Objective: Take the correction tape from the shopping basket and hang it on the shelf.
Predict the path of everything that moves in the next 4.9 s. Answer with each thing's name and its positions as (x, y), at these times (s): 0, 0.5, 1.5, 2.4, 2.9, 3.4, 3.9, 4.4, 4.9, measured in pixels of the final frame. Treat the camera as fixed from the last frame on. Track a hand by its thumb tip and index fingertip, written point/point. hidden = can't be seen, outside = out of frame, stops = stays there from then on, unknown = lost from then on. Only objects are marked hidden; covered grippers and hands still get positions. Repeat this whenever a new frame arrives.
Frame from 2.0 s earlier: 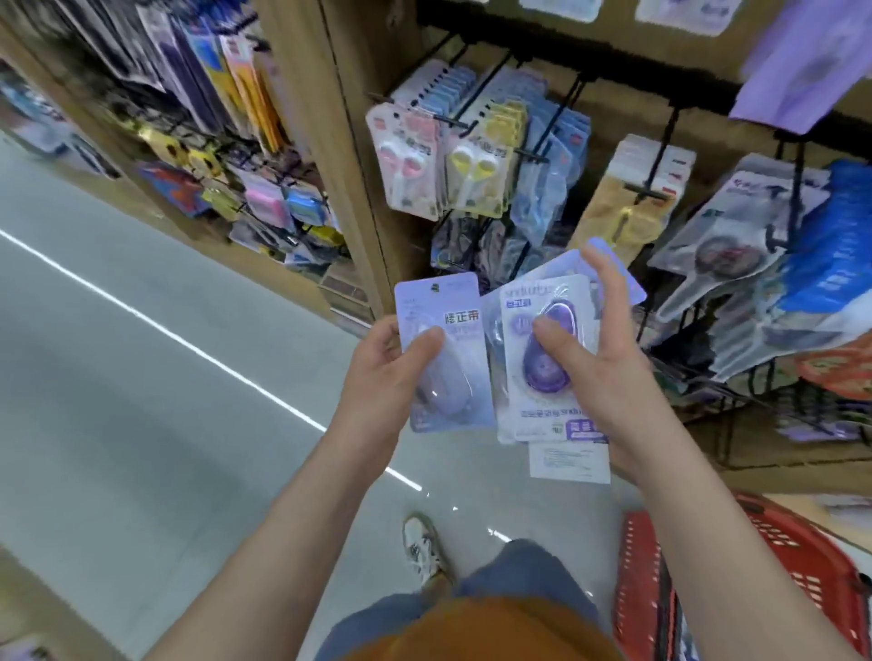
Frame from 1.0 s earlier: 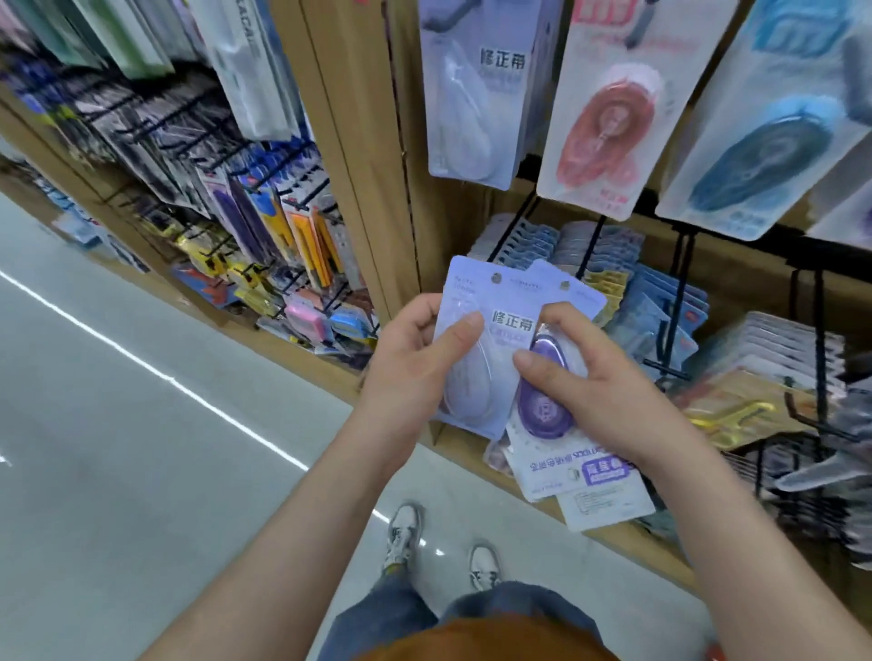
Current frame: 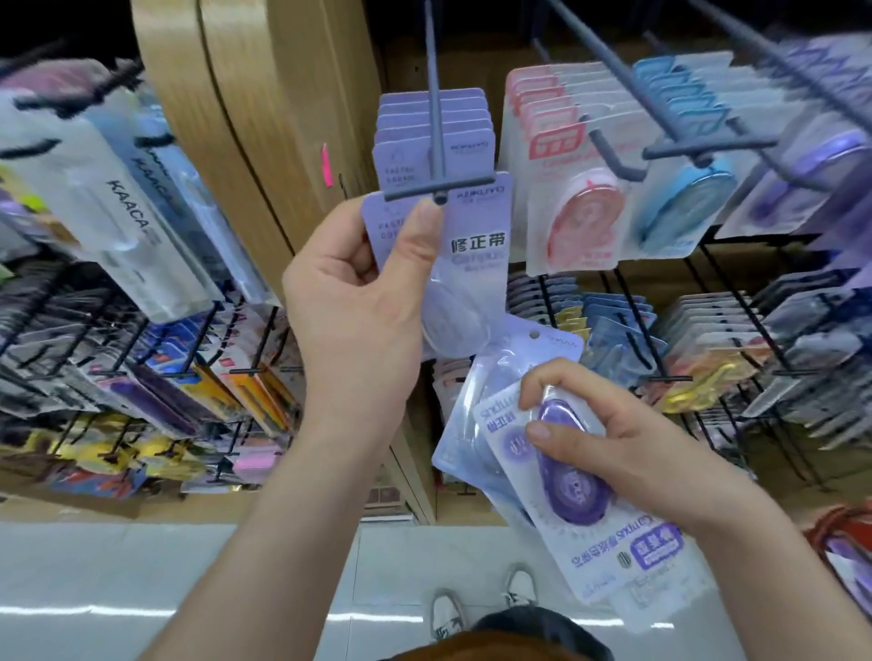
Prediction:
lavender correction tape pack: (450, 268) (442, 270) (437, 233) (437, 233) hidden hidden hidden hidden hidden
lavender correction tape pack: (493, 388) (522, 326) (539, 320) (451, 292) (440, 285) (445, 223) (433, 222) stops
purple correction tape on white card: (572, 477) (569, 432) (597, 445) (562, 391) (543, 383) (589, 360) (524, 336) (495, 314) (476, 357)
purple correction tape on white card: hidden hidden hidden hidden hidden hidden hidden (535, 411) (608, 327)
slim purple correction tape pack: (661, 597) (644, 554) (658, 571) (613, 525) (587, 509) (612, 489) (562, 452) (604, 394) (678, 365)
left hand: (427, 210)/(437, 205) (438, 252)/(398, 190) (516, 318)/(512, 335) (420, 325)/(417, 300) (436, 309)/(410, 223) (470, 275)/(411, 181) (540, 386)/(505, 314) (502, 365)/(485, 325) (468, 406)/(513, 359)
right hand: (528, 433)/(526, 419) (538, 382)/(512, 339) (545, 417)/(617, 242) (516, 331)/(509, 333) (485, 310)/(492, 338) (572, 328)/(572, 280) (525, 315)/(597, 232) (576, 329)/(576, 287) (671, 304)/(692, 277)

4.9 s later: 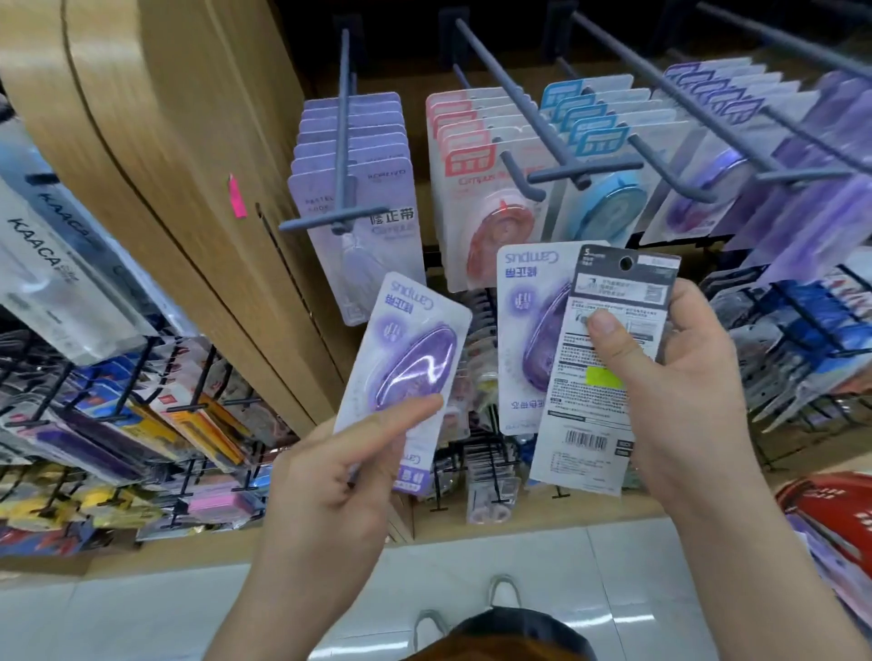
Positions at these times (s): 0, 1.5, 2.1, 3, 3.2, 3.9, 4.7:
purple correction tape on white card: (407, 379) (459, 396) (520, 410) (857, 347) outside (840, 272) (781, 180)
purple correction tape on white card: (537, 338) (498, 386) (628, 404) (822, 445) (817, 424) (782, 396) (785, 339)
slim purple correction tape pack: (602, 371) (548, 390) (694, 409) outside outside (837, 424) (868, 351)
left hand: (404, 429)/(441, 378) (487, 422)/(507, 414) (524, 453)/(570, 406) (832, 271)/(859, 247) (850, 241)/outside (847, 228)/(838, 145) (773, 268)/(755, 240)
right hand: (591, 313)/(608, 286) (550, 397)/(603, 355) (650, 391)/(743, 302) outside/(861, 368) outside/(870, 335) (862, 332)/(848, 329) (829, 336)/outside

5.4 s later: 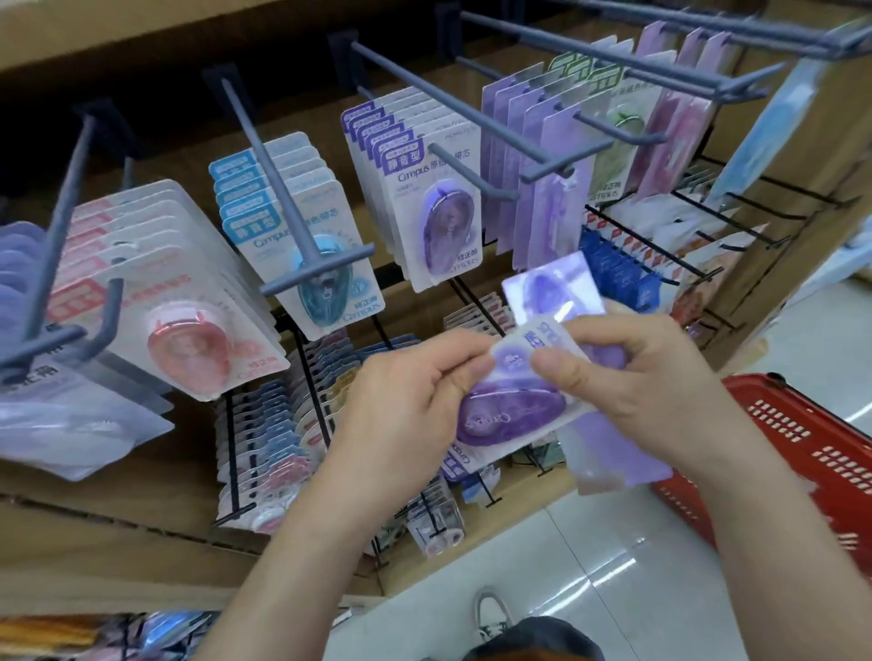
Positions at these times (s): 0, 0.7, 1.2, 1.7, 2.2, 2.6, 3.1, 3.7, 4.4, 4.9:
purple correction tape on white card: (511, 398) (549, 299) (520, 290) (480, 248) (440, 225) stops
slim purple correction tape pack: (593, 395) (592, 418) (571, 405) (599, 346) (614, 314) (608, 324) (630, 309) (651, 257) (574, 222) (562, 221)
left hand: (487, 355)/(507, 347) (530, 205)/(536, 209) (486, 208)/(472, 158) (511, 295)/(463, 204) (522, 361)/(502, 300) (538, 382)/(547, 374) (635, 214)/(650, 220) (653, 128)/(659, 133) (558, 250)/(565, 163) (539, 340)/(552, 311)
right hand: (527, 347)/(516, 363) (577, 337)/(568, 360) (566, 318)/(547, 338) (590, 309)/(601, 266) (635, 298)/(689, 225) (655, 294)/(684, 258) (660, 370)/(621, 332) (702, 304)/(647, 282) (601, 272)/(598, 251) (619, 395)/(605, 384)

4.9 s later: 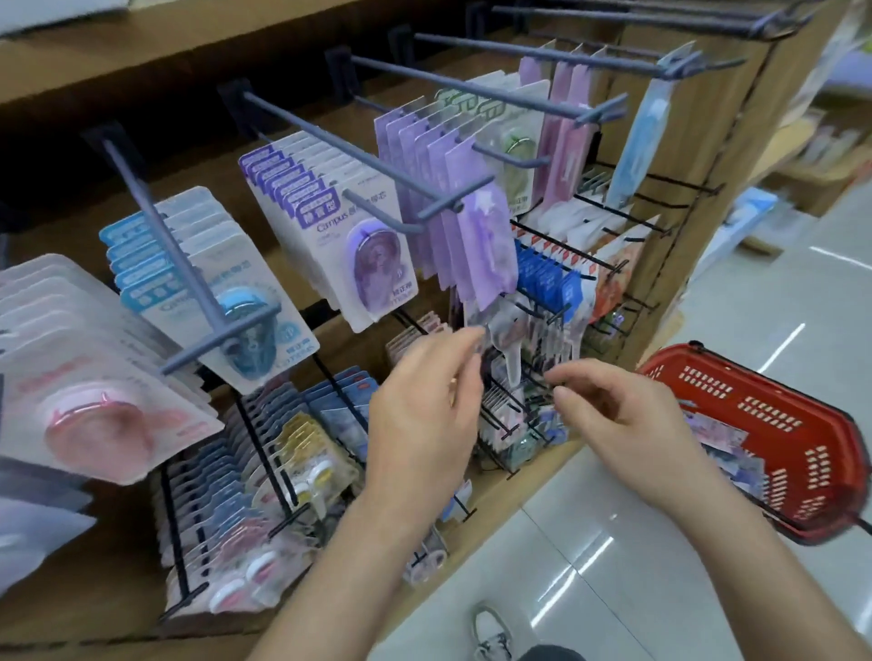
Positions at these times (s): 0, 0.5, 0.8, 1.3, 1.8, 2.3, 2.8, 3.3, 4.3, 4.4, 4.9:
slim pink correction tape pack: hidden hidden hidden hidden hidden hidden (694, 443) (674, 445) (743, 393) (753, 382) (870, 316)
pink correction tape on white card: hidden hidden hidden hidden hidden (669, 428) (664, 419) (641, 418) (740, 418) (752, 408) (871, 349)
purple correction tape on white card: hidden hidden hidden hidden hidden (739, 475) (745, 487) (721, 468) (766, 416) (777, 407) hidden
left hand: (473, 356)/(480, 326) (510, 553)/(527, 549) (648, 545)/(692, 553) (771, 461)/(791, 465) (707, 401)/(715, 404) (676, 469)/(686, 471) (682, 452)/(676, 447) (656, 446)/(654, 443) (722, 388)/(721, 392) (730, 380)/(731, 383) (845, 319)/(848, 322)
right hand: (555, 393)/(541, 385) outside/(717, 637) outside outside (811, 458)/(809, 446) (713, 491)/(700, 463) (706, 486)/(701, 484) (736, 464)/(736, 456) (753, 395)/(771, 405) (758, 392)/(798, 391) (858, 335)/(847, 329)

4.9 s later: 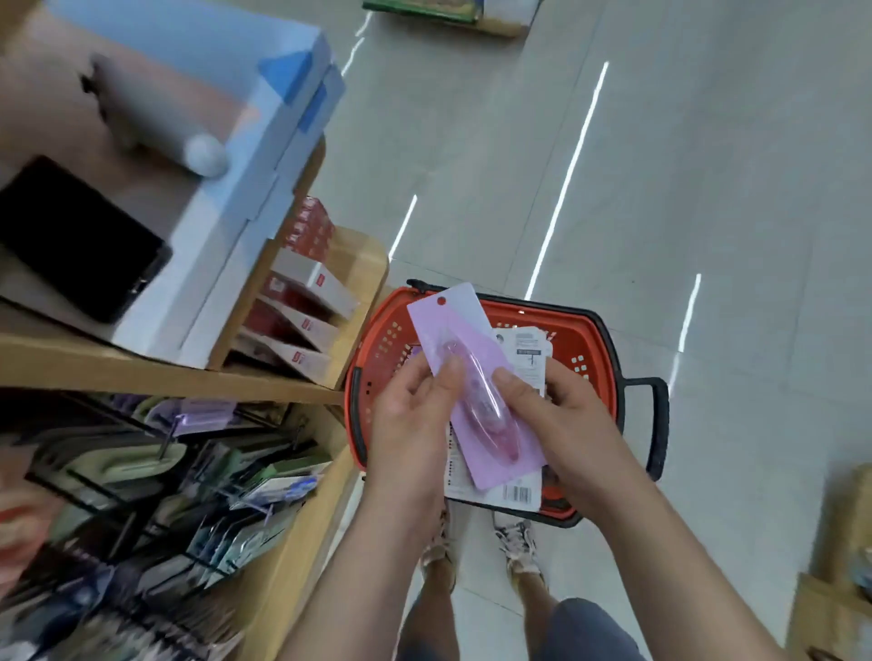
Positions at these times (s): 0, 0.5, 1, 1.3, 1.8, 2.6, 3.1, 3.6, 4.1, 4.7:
slim pink correction tape pack: (476, 388) outside hidden hidden hidden hidden hidden hidden hidden hidden
pink correction tape on white card: (507, 436) outside hidden hidden hidden hidden hidden hidden hidden hidden
left hand: (464, 363)/(477, 355) outside unknown

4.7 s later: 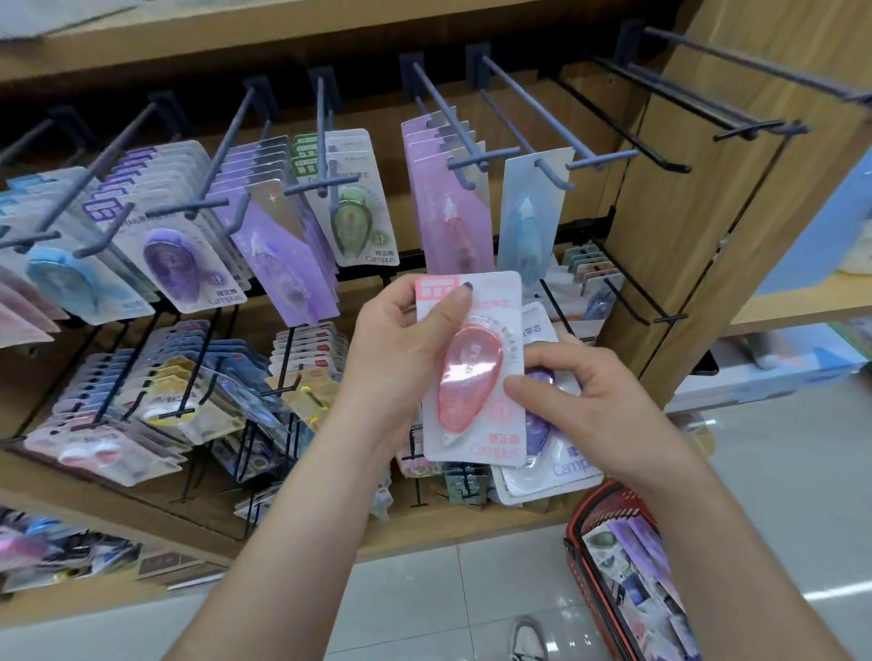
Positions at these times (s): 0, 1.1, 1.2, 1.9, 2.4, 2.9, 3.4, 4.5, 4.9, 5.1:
pink correction tape on white card: (471, 371) (325, 452) (285, 462) outside outside outside outside stops
purple correction tape on white card: (545, 416) (372, 394) (342, 399) (12, 484) outside outside outside outside outside outside
purple correction tape on white card: (545, 491) (394, 328) (359, 329) (8, 412) outside outside (30, 359) (48, 433) (55, 436) (75, 407)
left hand: (466, 295)/(468, 295) (270, 403)/(280, 369) (224, 413)/(216, 387) outside outside outside outside outside (33, 404)/(21, 417) (5, 379)/(15, 400)
right hand: (503, 379)/(487, 377) (369, 394)/(351, 386) (332, 398)/(308, 375) outside outside outside (2, 392)/(7, 311) (23, 405)/(3, 422) (33, 439)/(48, 434) (74, 404)/(75, 382)

